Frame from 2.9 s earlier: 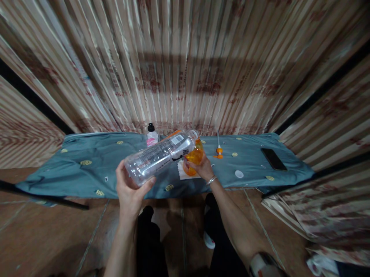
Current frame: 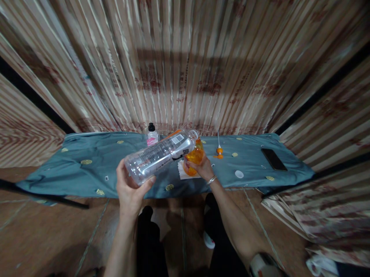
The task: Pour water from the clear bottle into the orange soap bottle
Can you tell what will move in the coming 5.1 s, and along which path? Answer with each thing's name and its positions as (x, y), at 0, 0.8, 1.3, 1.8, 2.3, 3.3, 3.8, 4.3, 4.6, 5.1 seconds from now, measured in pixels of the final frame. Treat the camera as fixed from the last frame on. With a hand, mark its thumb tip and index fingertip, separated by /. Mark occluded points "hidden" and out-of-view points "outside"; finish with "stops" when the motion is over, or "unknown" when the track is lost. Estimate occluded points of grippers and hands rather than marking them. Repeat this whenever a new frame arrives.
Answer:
left hand: (157, 175)/(132, 157) (157, 175)/(132, 157) (156, 175)/(132, 157) (157, 175)/(131, 157) (157, 175)/(132, 157) (154, 174)/(131, 155) (152, 173)/(131, 155) stops

